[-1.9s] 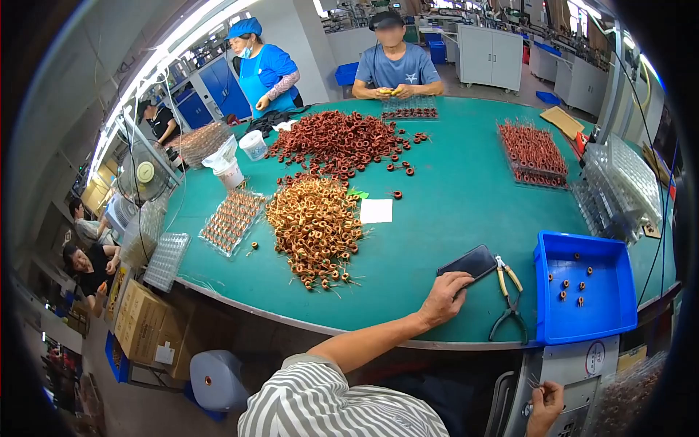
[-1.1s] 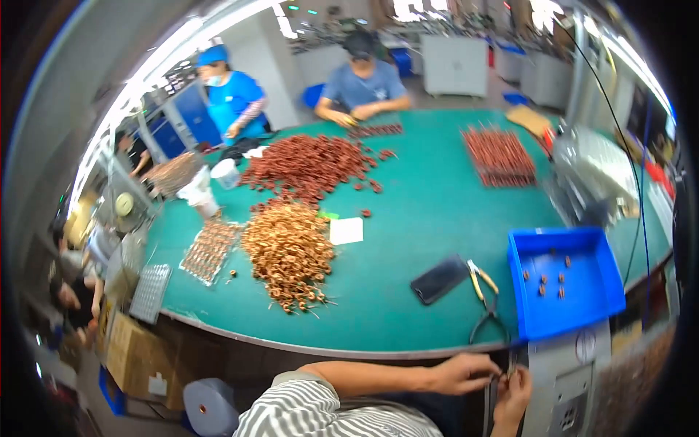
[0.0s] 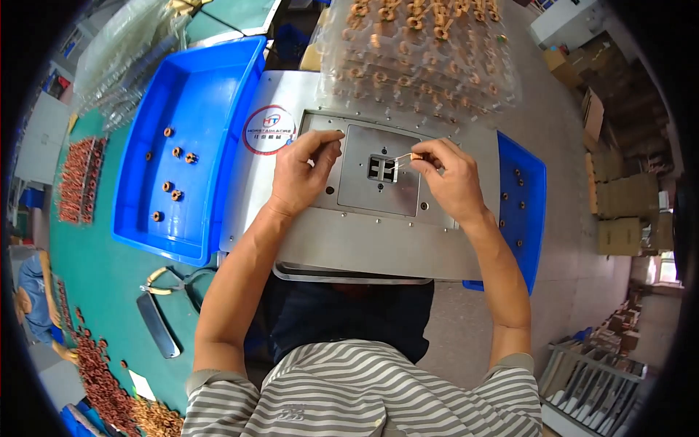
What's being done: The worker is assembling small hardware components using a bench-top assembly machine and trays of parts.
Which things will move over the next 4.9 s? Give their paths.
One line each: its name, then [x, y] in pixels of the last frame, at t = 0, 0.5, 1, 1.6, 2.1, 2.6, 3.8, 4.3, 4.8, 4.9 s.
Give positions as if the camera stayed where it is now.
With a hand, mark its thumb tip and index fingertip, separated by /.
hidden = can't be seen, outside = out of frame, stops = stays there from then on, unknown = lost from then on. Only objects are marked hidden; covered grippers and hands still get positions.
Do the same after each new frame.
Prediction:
copper-wound ring coil with wire leads: [416, 156] [430, 130] [410, 139] [412, 134] [405, 101] [395, 94] [361, 115] [363, 117] [385, 109] hidden
copper-wound ring coil with wire leads: hidden hidden hidden hidden [465, 26] hidden [379, 139] [373, 147] [401, 140] [401, 140]
left hand: [337, 148]/[340, 138] [380, 116]/[381, 109] [376, 111]/[380, 103] [408, 142]/[403, 139] [408, 105]/[407, 106] [398, 97]/[395, 85] [364, 118]/[365, 109] [365, 120]/[366, 112] [402, 113]/[396, 111] [400, 125]/[392, 118]
right hand: [416, 161]/[419, 150] [431, 135]/[431, 126] [415, 140]/[412, 133] [421, 134]/[419, 128] [469, 23]/[473, 26] [498, 69]/[490, 64] [384, 143]/[383, 137] [378, 149]/[377, 145] [430, 129]/[429, 122] [463, 99]/[463, 90]

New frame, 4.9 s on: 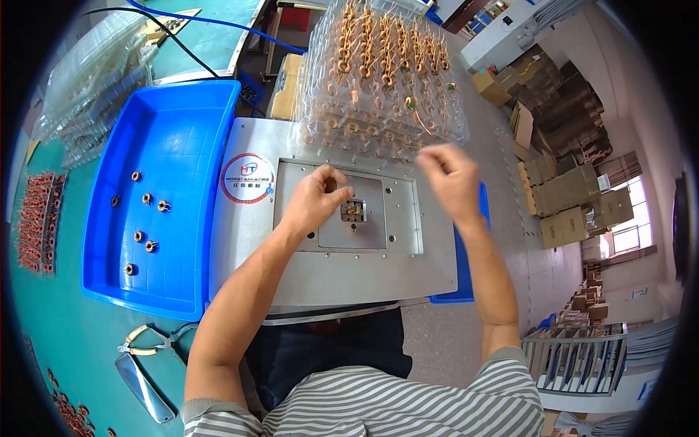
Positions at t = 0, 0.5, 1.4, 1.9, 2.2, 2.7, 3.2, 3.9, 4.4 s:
copper-wound ring coil with wire leads: [351, 209] [352, 205] [327, 176] [324, 177] [323, 177] [322, 178] [338, 179] hidden hidden
copper-wound ring coil with wire leads: [410, 103] [411, 99] [374, 205] [358, 204] [348, 205] [335, 215] [353, 217] [384, 195] [375, 195]
left hand: [351, 192]/[341, 184] [360, 204]/[357, 195] [328, 181]/[330, 167] unknown
right hand: [421, 162]/[422, 152] [414, 110]/[419, 85] [369, 213]/[371, 203] [357, 212]/[353, 203] [348, 211]/[345, 203] [338, 219]/[336, 214] [354, 219]/[353, 215] [379, 203]/[387, 184] [374, 202]/[380, 182]

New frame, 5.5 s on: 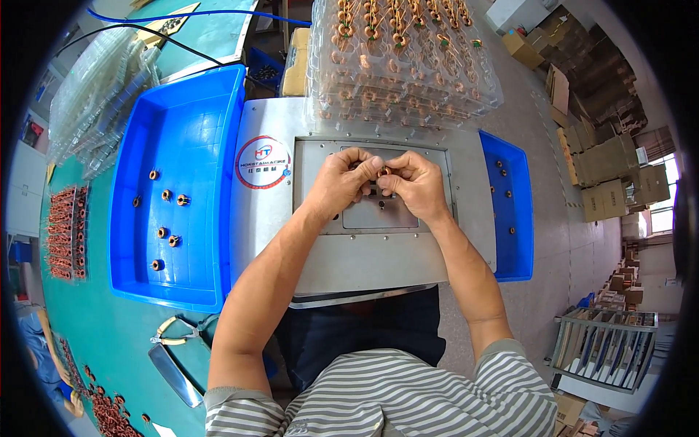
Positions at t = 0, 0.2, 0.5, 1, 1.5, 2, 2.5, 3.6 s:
copper-wound ring coil with wire leads: [384, 172] [388, 166] [389, 169] [419, 180] [449, 192] hidden hidden hidden
copper-wound ring coil: hidden hidden hidden hidden [522, 182] [522, 182] [522, 182] [531, 195]
left hand: [382, 158]/[378, 171] [380, 156]/[380, 169] [383, 164]/[381, 170] [403, 165]/[400, 172] [441, 189]/[439, 188] [461, 199]/[457, 201] [463, 188]/[457, 189] [449, 173]/[440, 176]
right hand: [380, 179]/[384, 169] [385, 173]/[392, 162] [385, 175]/[390, 164] [397, 172]/[401, 167] [452, 201]/[457, 192] [466, 212]/[470, 205] [551, 232]/[550, 228] [541, 197]/[546, 194]

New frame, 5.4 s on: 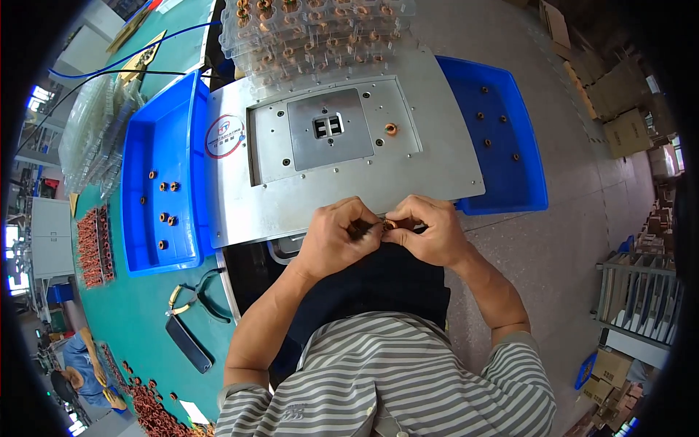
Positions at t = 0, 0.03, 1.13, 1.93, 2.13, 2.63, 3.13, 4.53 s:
copper-wound ring coil with wire leads: hidden hidden hidden hidden hidden hidden [339, 225] [324, 238]
copper-wound ring coil with wire leads: [390, 224] [390, 224] [382, 240] [381, 232] [376, 229] [373, 241] [497, 124] hidden
left hand: [378, 230]/[371, 228] [377, 230]/[370, 228] [368, 247]/[370, 237] [366, 236]/[366, 228] [366, 238]/[362, 229] [361, 245]/[360, 239] [337, 237]/[351, 202] [329, 242]/[323, 206]
right hand: [386, 234]/[393, 219] [386, 235]/[392, 220] [383, 248]/[383, 236] [380, 241]/[379, 228] [377, 239]/[373, 219] [374, 253]/[373, 236] [494, 133]/[499, 119] [326, 232]/[329, 227]

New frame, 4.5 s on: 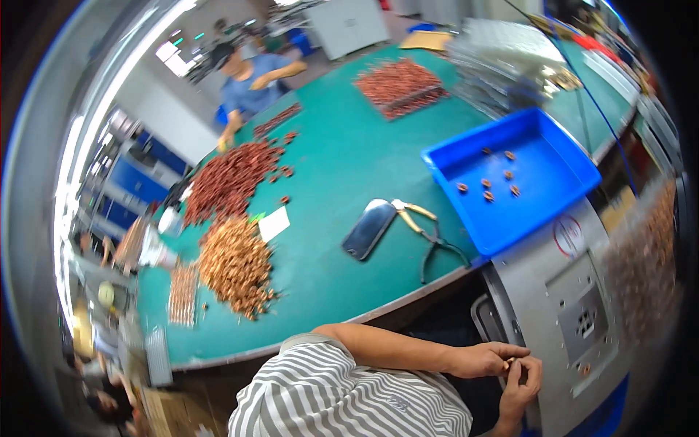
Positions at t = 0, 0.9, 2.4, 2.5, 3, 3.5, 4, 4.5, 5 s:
copper-wound ring coil with wire leads: [510, 362] [475, 336] [512, 357] [519, 361] [518, 368] [510, 374] [535, 424] hidden hidden
left hand: [511, 369]/[531, 351] [466, 335]/[469, 335] [510, 353]/[511, 353] [516, 357]/[516, 358] [518, 366]/[515, 364] [511, 373]/[508, 371] [526, 387]/[529, 390] [497, 383]/[531, 374] [508, 377]/[515, 371]
right hand: [516, 363]/[519, 364] [473, 342]/[476, 332] [510, 361]/[515, 358] [515, 365]/[520, 362] [516, 372]/[522, 368] [510, 378]/[517, 374] [536, 428]/[545, 424] [507, 396]/[524, 386] [515, 382]/[518, 376]

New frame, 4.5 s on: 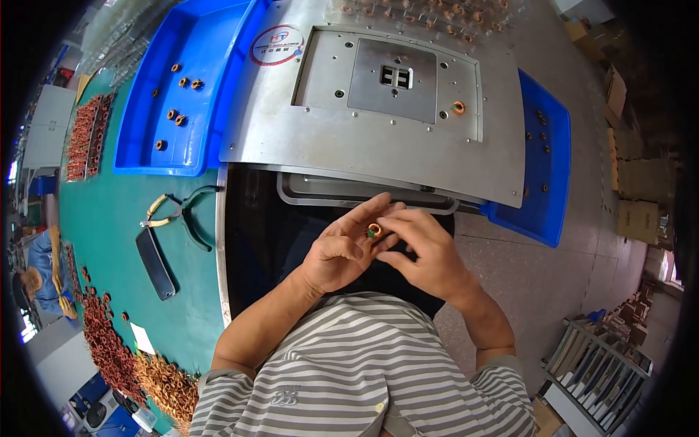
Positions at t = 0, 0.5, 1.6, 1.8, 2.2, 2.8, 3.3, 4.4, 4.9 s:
left hand: [354, 258]/[388, 196] [361, 234]/[365, 215] [361, 233]/[363, 227] [362, 221]/[369, 220] [357, 210]/[370, 214] [362, 217]/[369, 222] [366, 231]/[363, 235] [362, 227]/[356, 225] [365, 233]/[360, 226]
right hand: [391, 246]/[392, 219] [378, 226]/[376, 214] [370, 243]/[372, 224] [375, 235]/[375, 224] [387, 210]/[380, 227] [373, 231]/[374, 218] [371, 240]/[376, 223] [371, 234]/[375, 226] [371, 236]/[375, 229]

